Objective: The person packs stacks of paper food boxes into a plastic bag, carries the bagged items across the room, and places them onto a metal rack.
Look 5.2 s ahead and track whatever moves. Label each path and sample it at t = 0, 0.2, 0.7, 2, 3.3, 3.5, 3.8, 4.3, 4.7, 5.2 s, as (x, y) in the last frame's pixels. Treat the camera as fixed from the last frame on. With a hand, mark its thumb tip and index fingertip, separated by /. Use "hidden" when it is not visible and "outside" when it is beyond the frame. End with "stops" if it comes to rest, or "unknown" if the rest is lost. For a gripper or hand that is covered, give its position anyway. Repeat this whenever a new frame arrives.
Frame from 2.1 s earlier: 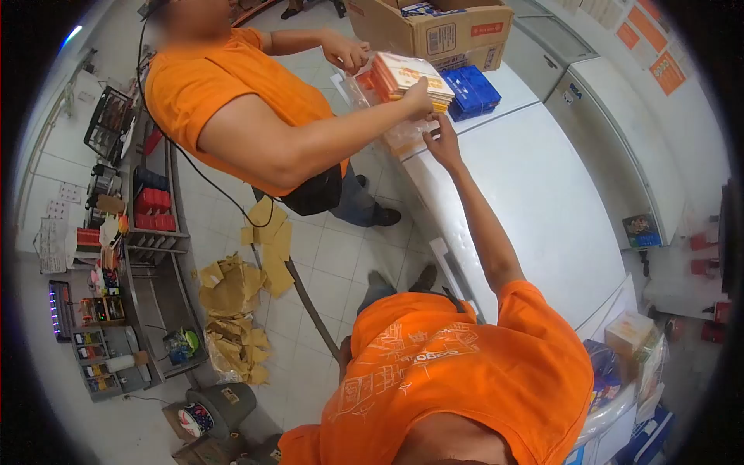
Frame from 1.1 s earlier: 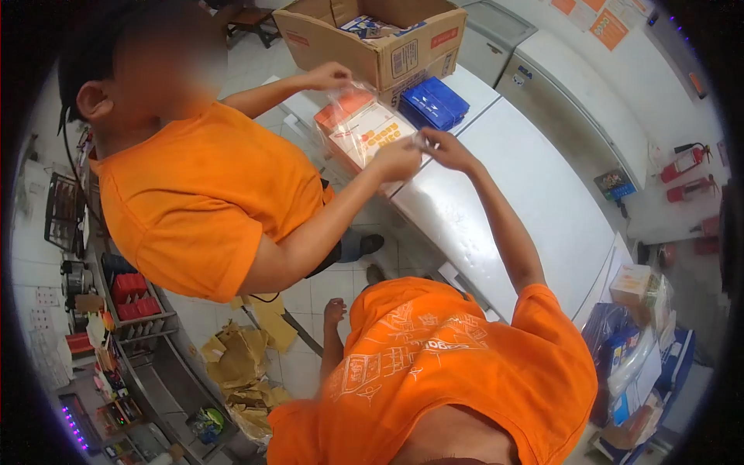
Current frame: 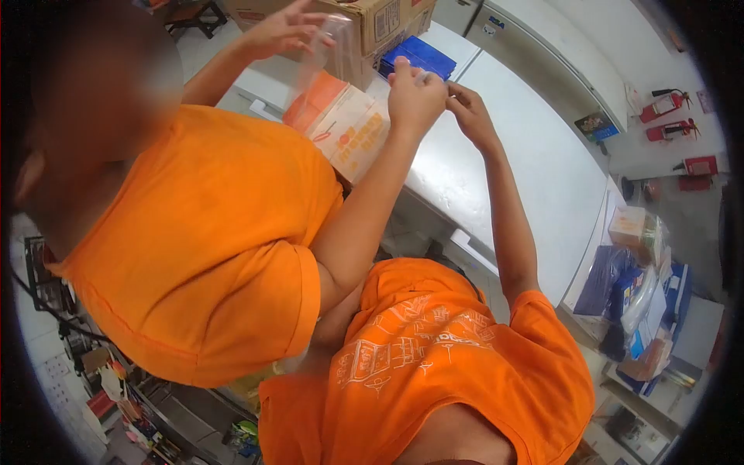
clear plastic bag of orange and white paper boxes: (343, 120) (343, 112) (411, 115) (565, 168) (570, 143) (558, 133) (560, 127) (551, 131) (552, 134) (615, 130)
left hand: (399, 79)/(397, 79) (389, 157)/(390, 156) (423, 179)/(410, 169) (576, 65)/(578, 75) (580, 94)/(566, 89) (577, 99)/(562, 96) (562, 96)/(547, 92) (558, 95)/(553, 104) (554, 63)/(552, 75) unknown
right hand: (443, 98)/(436, 95) (459, 103)/(450, 102) (502, 143)/(507, 149) (633, 178)/(628, 190) (548, 174)/(520, 170) (541, 157)/(515, 148) (581, 147)/(582, 148) (576, 98)/(573, 99) (585, 91)/(581, 88) (691, 132)/(685, 123)

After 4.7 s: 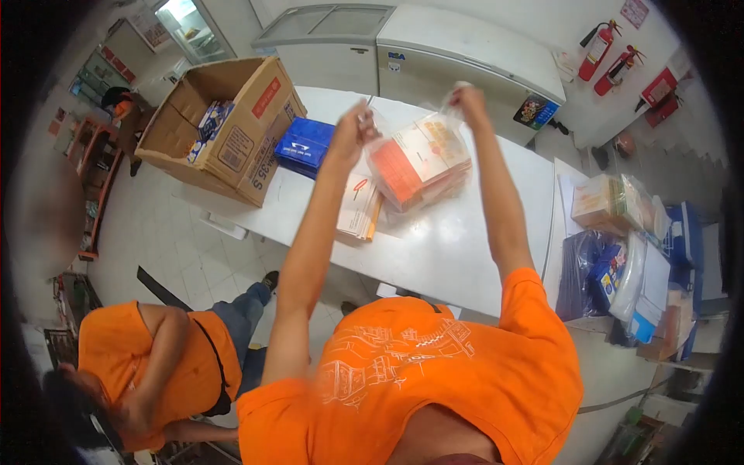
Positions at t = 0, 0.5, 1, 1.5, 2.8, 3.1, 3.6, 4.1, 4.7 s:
clear plastic bag of orange and white paper boxes: (421, 160) (440, 128) (455, 199) (490, 230) (470, 246) (456, 234) (452, 220) (469, 223) (460, 225)
left hand: (363, 97)/(367, 110) outside/(381, 1) (451, 82)/(469, 102) (490, 157)/(508, 176) (451, 174)/(462, 178) (464, 166)/(472, 162) (397, 242)/(416, 255) (408, 221)/(409, 229) (417, 251)/(417, 253)
right hand: (459, 90)/(456, 89) (576, 47)/(565, 43) (587, 123)/(581, 124) (585, 145)/(583, 151) (464, 185)/(459, 189) (511, 184)/(499, 190) (505, 177)/(495, 179) (507, 230)/(502, 229) (487, 250)/(484, 246)

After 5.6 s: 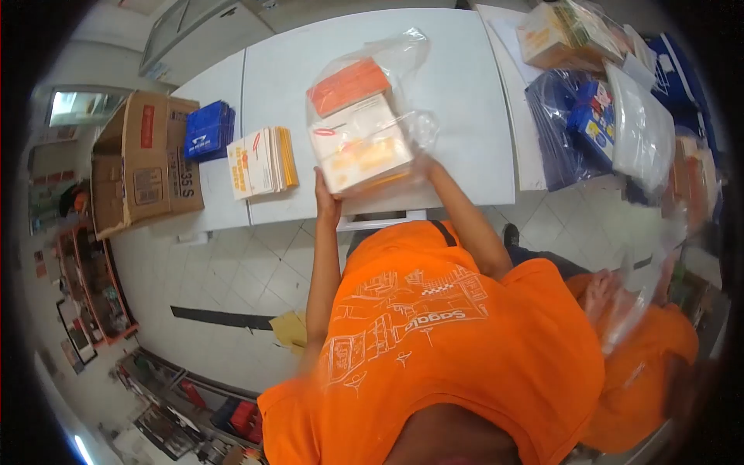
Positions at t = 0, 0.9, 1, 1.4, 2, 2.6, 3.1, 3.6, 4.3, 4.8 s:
clear plastic bag of orange and white paper boxes: (363, 126) (347, 129) (346, 126) (355, 137) (358, 114) (353, 107) (386, 106) (382, 115) (377, 117) (390, 135)
left hand: (308, 171)/(321, 164) (289, 181)/(307, 164) (289, 176)/(300, 162) (378, 55)/(365, 25) (296, 40)/(313, 44) (326, 7)/(329, 25) (320, 131)/(321, 147) (311, 142)/(317, 154) (331, 154)/(330, 155) (321, 148)/(319, 151)
right hand: (398, 131)/(398, 116) (385, 121)/(389, 101) (398, 119)/(394, 103) (404, 197)/(403, 189) (488, 116)/(468, 91) (345, 77)/(345, 81) unknown

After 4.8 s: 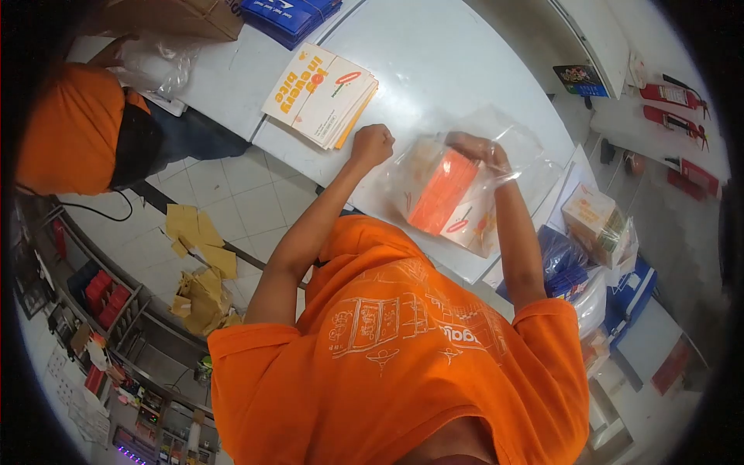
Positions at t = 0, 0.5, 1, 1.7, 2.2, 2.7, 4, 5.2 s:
clear plastic bag of orange and white paper boxes: (456, 188) (451, 193) (449, 199) (459, 218) (464, 235) (476, 207) (464, 189) (488, 208)
stack of white and yellow flat paper boxes: (320, 95) (320, 95) (320, 95) (320, 95) (320, 95) (320, 95) (330, 98) (607, 293)
left hand: (394, 140)/(388, 138) (425, 143)/(428, 146) (431, 116)/(427, 142) (492, 199)/(492, 188) (509, 284)/(499, 287) (504, 269)/(497, 252) (303, 84)/(302, 84) (505, 275)/(533, 255)
right hand: (455, 144)/(444, 140) (434, 169)/(425, 157) (429, 170)/(424, 163) (506, 202)/(511, 189) (549, 294)/(550, 301) (558, 275)/(559, 275) (341, 99)/(353, 114) (585, 335)/(598, 296)

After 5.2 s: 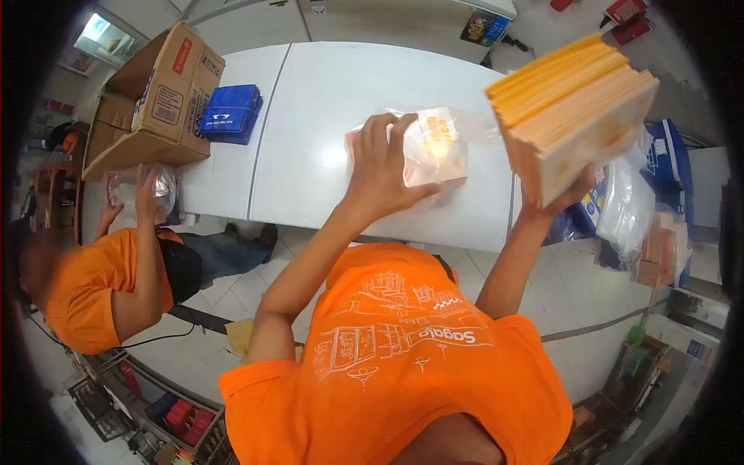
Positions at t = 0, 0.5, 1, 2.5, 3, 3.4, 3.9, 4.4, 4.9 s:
clear plastic bag of orange and white paper boxes: (418, 151) (392, 164) (384, 162) (410, 177) (408, 174) (413, 164) (413, 158) (417, 165) (428, 151)
stack of white and yellow flat paper boxes: (572, 116) (462, 75) (461, 126) (440, 150) (426, 147) (436, 141) (435, 147) (440, 155) (450, 142)
left hand: (417, 162)/(410, 122) (358, 110)/(371, 128) (382, 124)/(368, 115) (408, 154)/(399, 126) (404, 114)/(384, 71) (408, 123)/(401, 74) (386, 176)/(392, 136) (382, 152)/(387, 112) (395, 130)/(404, 99)
right hand: (584, 166)/(568, 128) (500, 116)/(469, 81) (488, 153)/(474, 127) (476, 140)/(484, 133) (467, 150)/(470, 139) (472, 112)/(486, 81) (499, 162)/(496, 133) (518, 152)/(513, 151) (520, 155)/(514, 157)

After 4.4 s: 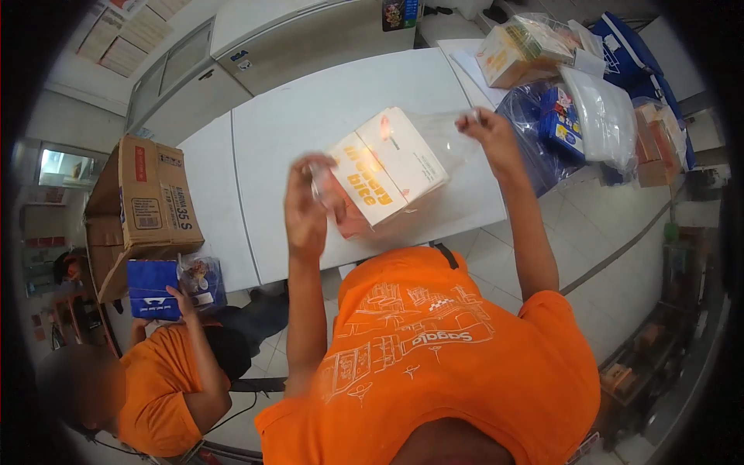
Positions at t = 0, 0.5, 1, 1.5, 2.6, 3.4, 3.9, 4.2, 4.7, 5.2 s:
clear plastic bag of orange and white paper boxes: (384, 177) (383, 160) (380, 162) (387, 168) (378, 175) (376, 182) (388, 186) (385, 181) (386, 174) (385, 169)
stack of white and yellow flat paper boxes: (387, 166) (388, 151) (386, 153) (383, 158) (375, 168) (375, 176) (388, 180) stops
left hand: (327, 193)/(318, 153) (325, 171)/(324, 135) (301, 144)/(302, 115) (334, 154)/(334, 119) (323, 164)/(321, 112) (352, 118)/(354, 130) (377, 145)/(366, 140) (391, 154)/(397, 136) (396, 146)/(381, 118) (397, 145)/(372, 107)
right hand: (467, 123)/(462, 124) (467, 126)/(464, 130) (457, 80)/(452, 85) (382, 144)/(406, 118) (381, 145)/(383, 134) (406, 86)/(401, 96) (405, 131)/(409, 124) (407, 133)/(393, 125) (405, 137)/(391, 121) (397, 143)/(388, 139)

